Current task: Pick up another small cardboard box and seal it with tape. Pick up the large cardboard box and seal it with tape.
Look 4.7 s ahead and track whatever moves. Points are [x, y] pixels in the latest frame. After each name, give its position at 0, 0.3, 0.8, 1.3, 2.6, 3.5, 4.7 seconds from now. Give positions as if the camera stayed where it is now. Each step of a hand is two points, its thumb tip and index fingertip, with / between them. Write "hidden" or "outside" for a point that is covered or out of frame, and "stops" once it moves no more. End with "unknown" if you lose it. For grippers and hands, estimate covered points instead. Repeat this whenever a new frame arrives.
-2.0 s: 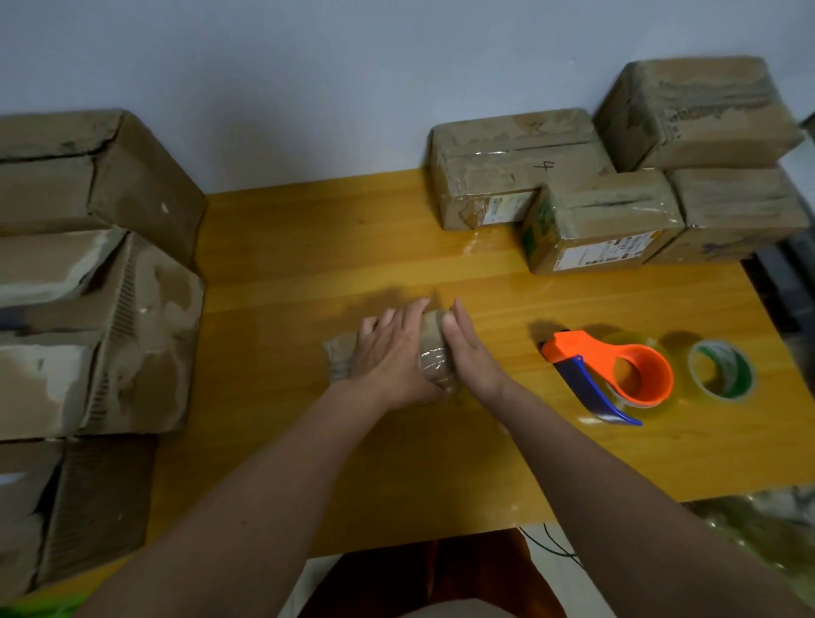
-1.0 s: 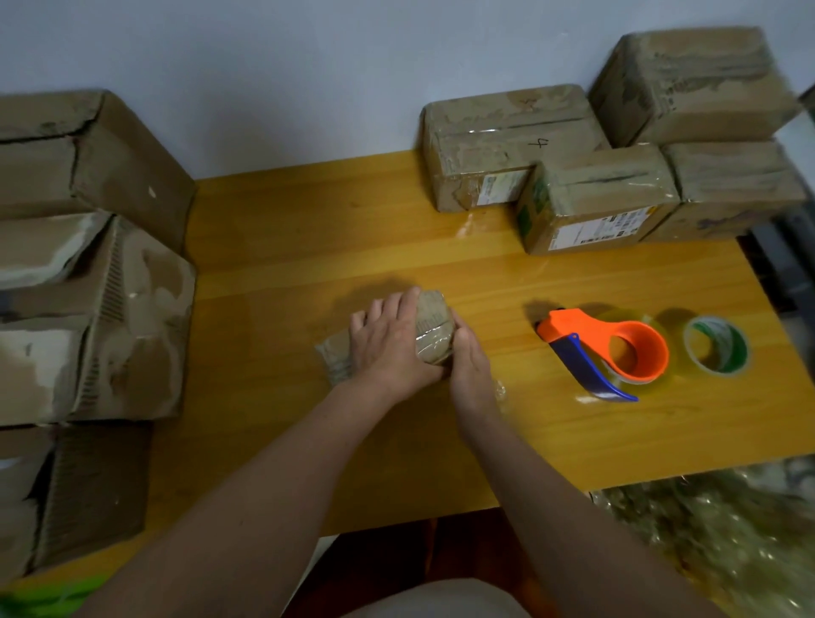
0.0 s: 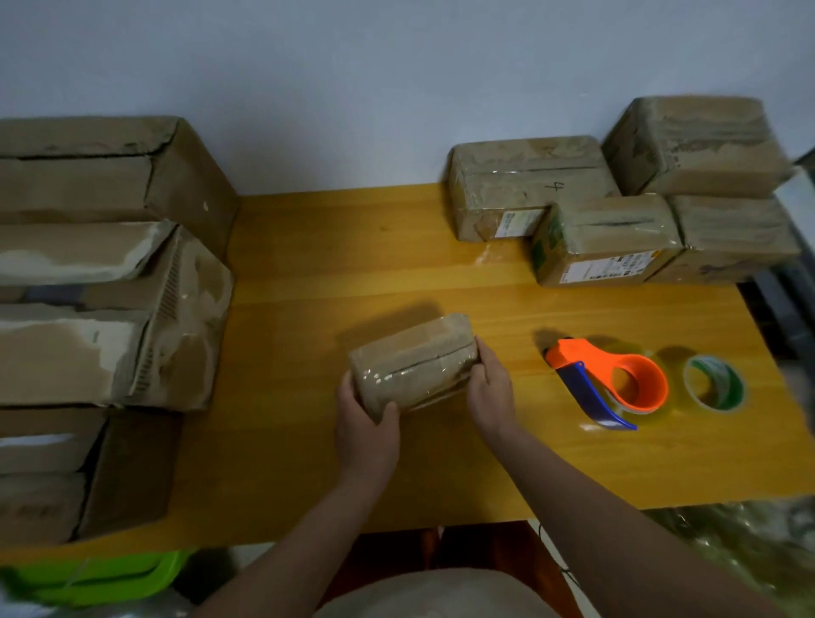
small taped cardboard box: [414, 364] [459, 320] [488, 254] [498, 248] [514, 238] stops
large cardboard box with pale torn patches: [89, 316] [89, 316] [89, 316] [89, 316] [88, 315] [379, 358] [388, 370]
left hand: [390, 403]/[349, 365] [427, 365]/[405, 298] [475, 317]/[472, 243] [392, 300]/[377, 270] [40, 327]/outside [338, 382]/[260, 324] [400, 475]/[368, 343]
right hand: [475, 364]/[473, 337] [488, 344]/[484, 298] [545, 275]/[509, 232] [488, 288]/[463, 248] [143, 326]/[168, 274] [442, 306]/[468, 292] [380, 306]/[394, 257]

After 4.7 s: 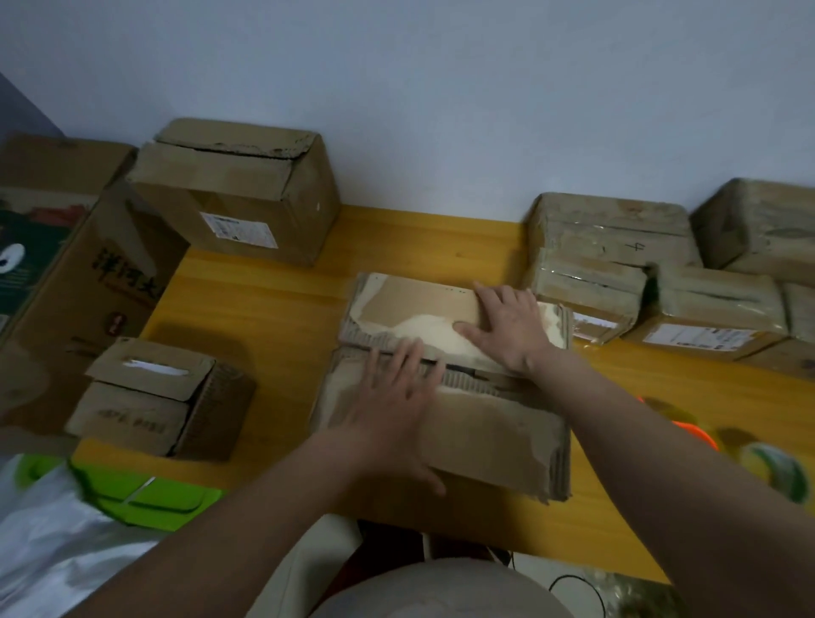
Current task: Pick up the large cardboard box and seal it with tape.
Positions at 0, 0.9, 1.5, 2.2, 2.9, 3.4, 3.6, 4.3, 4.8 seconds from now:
orange and blue tape dispenser: [689, 433] [665, 442] [638, 407] [635, 354] [503, 366] [491, 369] [470, 358] [443, 340] [441, 339]
left hand: [446, 473]/[440, 351] [462, 461]/[458, 347] [503, 481]/[484, 351] [564, 292]/[591, 308] [425, 297]/[429, 308] [316, 305]/[321, 318] [305, 310]/[314, 327] [339, 332]/[343, 349] [345, 320]/[349, 354]
right hand: [455, 322]/[474, 282] [613, 421]/[651, 430] [653, 437]/[663, 414] [686, 386]/[670, 376] [489, 362]/[489, 356] [453, 359]/[479, 360] [426, 340]/[462, 350] [386, 327]/[441, 325] [385, 328]/[439, 327]

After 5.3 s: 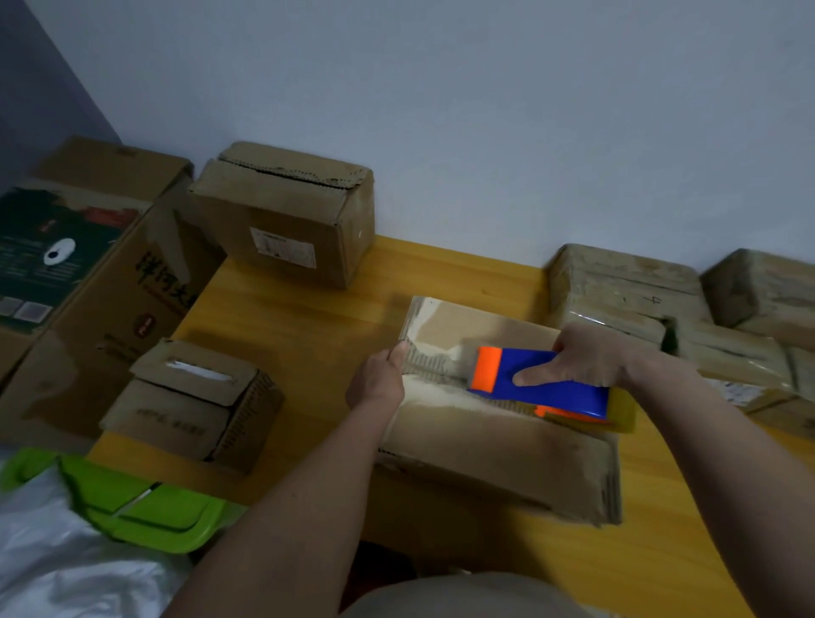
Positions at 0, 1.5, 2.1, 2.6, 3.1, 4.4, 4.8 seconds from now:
large cardboard box with pale torn patches: [499, 406] [492, 405] [485, 400] [482, 396] [488, 398] [477, 395] [478, 395]
orange and blue tape dispenser: [548, 385] [717, 434] [690, 441] [714, 450] [703, 462] [671, 481] [671, 481]
left hand: [400, 337]/[400, 358] [453, 375]/[425, 336] [616, 457]/[574, 379] [618, 458]/[609, 387] [623, 456]/[615, 386] [588, 442]/[584, 392] [587, 445]/[598, 401]
right hand: [510, 380]/[553, 380] [693, 422]/[713, 433] [686, 431]/[696, 423] [742, 451]/[706, 434] [705, 460]/[711, 454] [593, 427]/[609, 394] [608, 406]/[567, 417]

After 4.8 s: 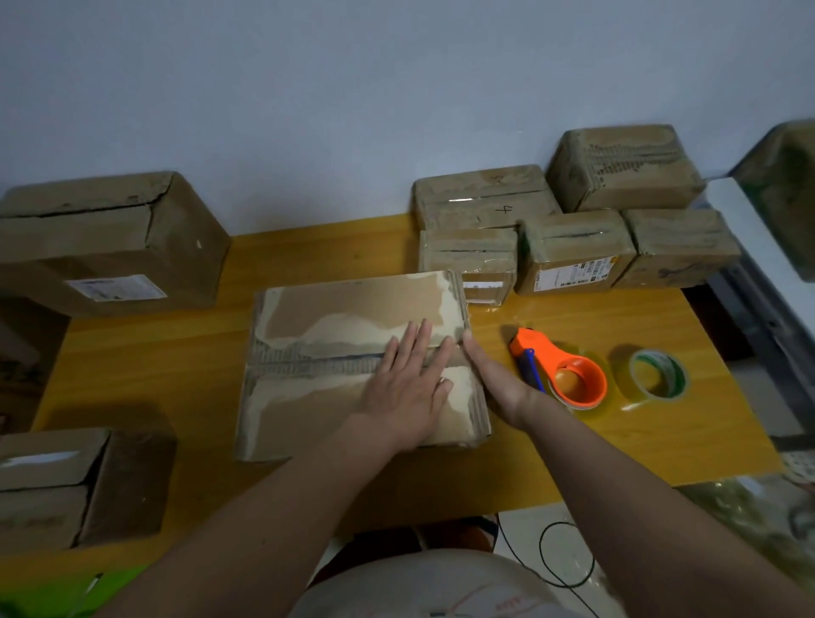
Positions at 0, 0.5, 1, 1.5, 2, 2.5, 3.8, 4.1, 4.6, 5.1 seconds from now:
large cardboard box with pale torn patches: [359, 364] [363, 364] [379, 361] [380, 363] [372, 364] [348, 363] [317, 315] stops
orange and blue tape dispenser: [560, 371] [560, 371] [560, 371] [560, 371] [560, 371] [560, 371] [560, 371] [557, 367] [533, 364] [476, 374]
left hand: [448, 376]/[449, 331] [364, 390]/[355, 344] [280, 377]/[235, 353] [279, 372]/[263, 365] [268, 372]/[241, 337] [264, 335]/[235, 305] [381, 418]/[385, 355] [416, 404]/[420, 338] [429, 352]/[427, 380] [435, 334]/[442, 332]
right hand: [459, 332]/[436, 355] [407, 376]/[431, 326] [348, 393]/[381, 337] [265, 402]/[271, 360] [380, 382]/[417, 325] [401, 376]/[430, 334] [421, 359]/[432, 367] [516, 376]/[556, 366] [537, 391]/[546, 377] [506, 401]/[491, 388]

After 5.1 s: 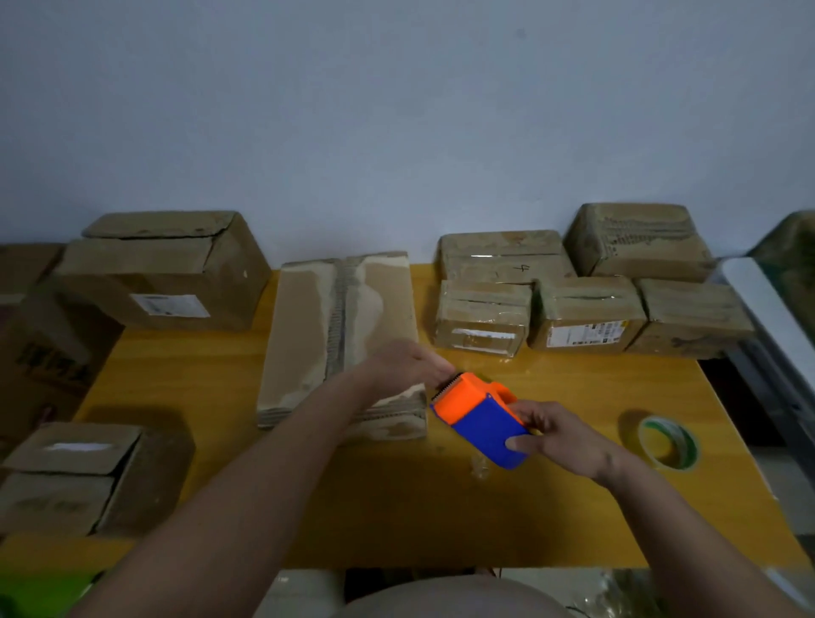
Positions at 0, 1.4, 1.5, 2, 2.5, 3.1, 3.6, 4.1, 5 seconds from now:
orange and blue tape dispenser: [481, 418] [344, 422] [330, 421] [310, 415] [308, 415] [371, 395] [383, 402] [401, 405] [416, 401]
left hand: [444, 372]/[451, 372] [251, 412]/[258, 408] [241, 410]/[249, 407] [242, 414]/[248, 413] [253, 441]/[245, 388] [255, 453]/[262, 394] [278, 450]/[291, 389] [305, 457]/[298, 395] [350, 445]/[346, 390]
right hand: [507, 445]/[493, 431] [314, 426]/[342, 425] [294, 419]/[325, 415] [264, 410]/[282, 396] [259, 413]/[287, 399] [329, 412]/[373, 390] [350, 415]/[386, 388] [360, 403]/[412, 393] [372, 403]/[425, 385]

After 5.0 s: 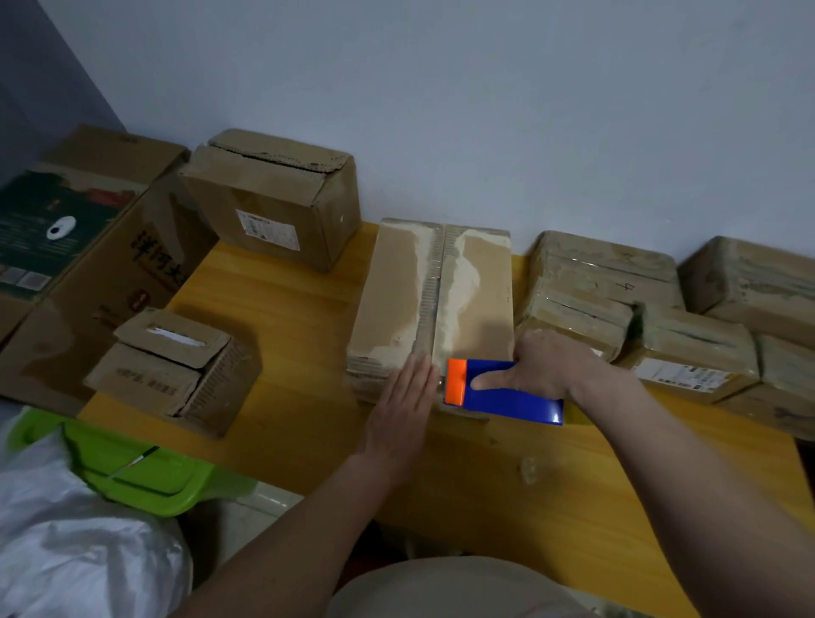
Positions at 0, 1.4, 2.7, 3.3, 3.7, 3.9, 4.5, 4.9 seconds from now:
large cardboard box with pale torn patches: [432, 310] [439, 309] [440, 308] [436, 307] [441, 304] [438, 303] [390, 317] [384, 328]
orange and blue tape dispenser: [509, 391] [605, 412] [584, 415] [634, 439] [621, 472] stops
left hand: [418, 411]/[432, 359] [460, 417]/[484, 367] [537, 458]/[510, 367] [523, 451]/[509, 360] [475, 422]/[444, 334] [429, 408]/[415, 328] [386, 490]/[405, 408] [391, 432]/[395, 368]
right hand: [465, 380]/[516, 377] [577, 414]/[598, 400] [569, 406]/[601, 416] [605, 440]/[633, 439] [573, 396]/[581, 389] [502, 370]/[507, 352] [494, 324]/[478, 334] [474, 342]/[530, 359]

